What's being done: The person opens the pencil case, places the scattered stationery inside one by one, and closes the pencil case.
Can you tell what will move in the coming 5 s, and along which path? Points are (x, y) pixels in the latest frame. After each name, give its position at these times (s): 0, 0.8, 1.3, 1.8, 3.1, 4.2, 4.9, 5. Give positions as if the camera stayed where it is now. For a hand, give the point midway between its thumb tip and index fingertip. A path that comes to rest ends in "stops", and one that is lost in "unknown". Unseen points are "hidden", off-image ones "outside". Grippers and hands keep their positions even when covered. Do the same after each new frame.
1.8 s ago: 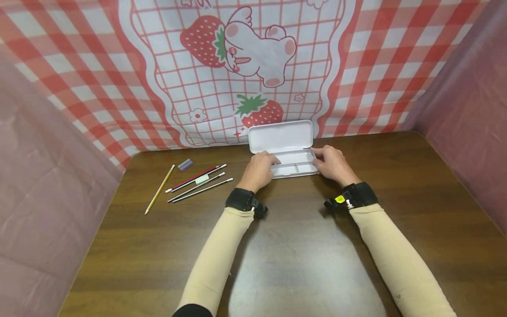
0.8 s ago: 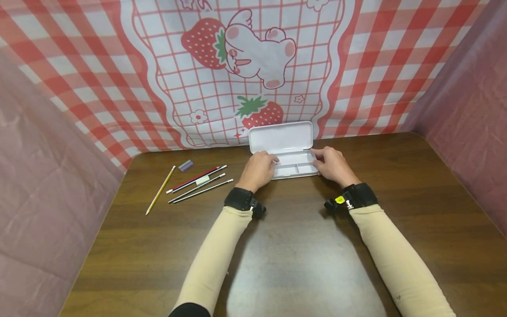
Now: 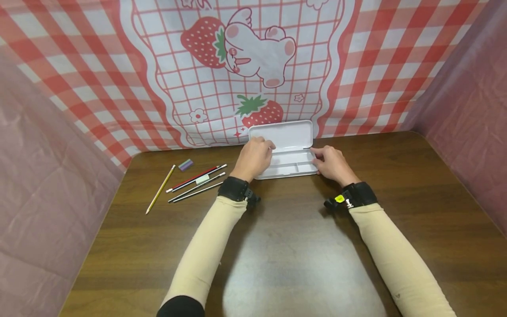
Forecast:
left hand: (276, 149) (257, 147) (243, 147) (227, 149) (190, 157) (194, 163) stops

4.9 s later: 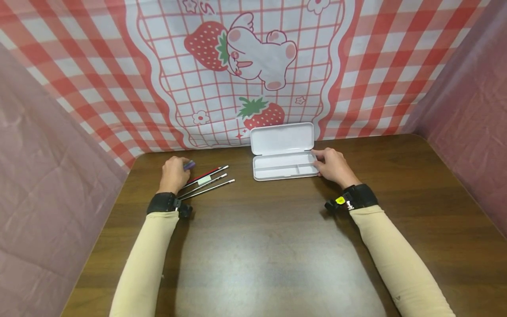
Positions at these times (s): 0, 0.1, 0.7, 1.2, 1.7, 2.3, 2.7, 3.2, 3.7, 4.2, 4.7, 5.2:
purple eraser: (189, 166) (189, 165) (188, 165) (188, 166) (189, 165) (187, 159) (184, 155) (186, 156) (193, 156) (201, 155) (207, 155) (216, 156)
left hand: (194, 166) (193, 165) (193, 165) (193, 165) (193, 166) (190, 159) (188, 155) (190, 156) (197, 155) (205, 155) (212, 154) (220, 156)

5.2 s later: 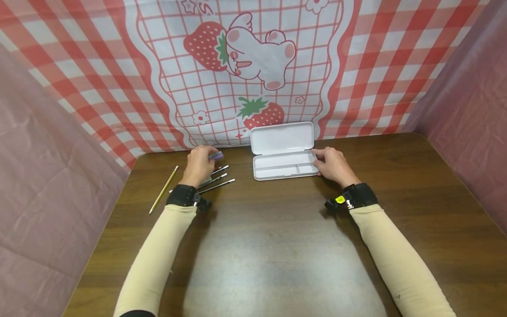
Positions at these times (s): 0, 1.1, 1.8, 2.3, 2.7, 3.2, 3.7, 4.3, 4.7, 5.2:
purple eraser: (216, 156) (235, 159) (243, 161) (253, 162) (261, 163) (271, 165) (279, 164) (283, 166) (283, 167) (283, 171)
left hand: (220, 156) (238, 159) (247, 160) (256, 160) (263, 161) (272, 164) (281, 164) (285, 165) stops

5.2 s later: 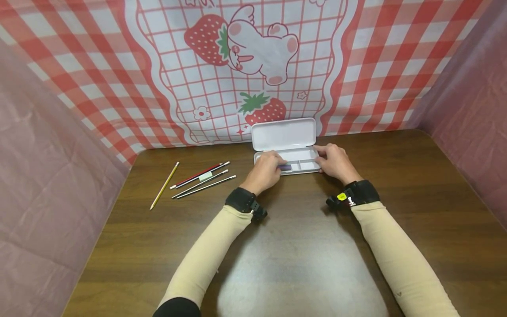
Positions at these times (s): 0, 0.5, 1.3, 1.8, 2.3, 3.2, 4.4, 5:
left hand: (287, 165) (287, 166) (287, 166) (287, 166) (285, 165) (276, 154) (248, 153) (236, 151)

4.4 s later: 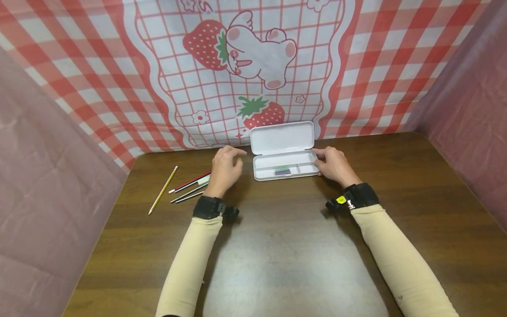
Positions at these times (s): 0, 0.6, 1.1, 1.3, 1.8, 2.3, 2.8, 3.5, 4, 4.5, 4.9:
left hand: (247, 157) (235, 155) (221, 154) (213, 154) (195, 157) (181, 163) (174, 173) (176, 177) (176, 180) stops

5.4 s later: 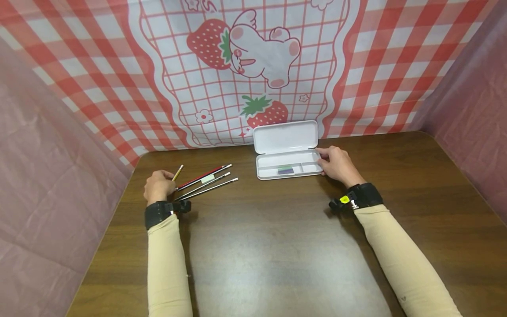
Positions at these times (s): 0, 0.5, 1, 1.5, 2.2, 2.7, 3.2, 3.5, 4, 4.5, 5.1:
yellow pencil: (170, 185) (169, 182) (168, 173) (167, 160) (167, 155) (172, 157) (176, 150) (185, 152) (201, 156) (210, 157) (223, 157)
left hand: (179, 181) (178, 177) (175, 167) (171, 155) (171, 148) (178, 147) (182, 141) (189, 144) (204, 149) (216, 152) (231, 154)

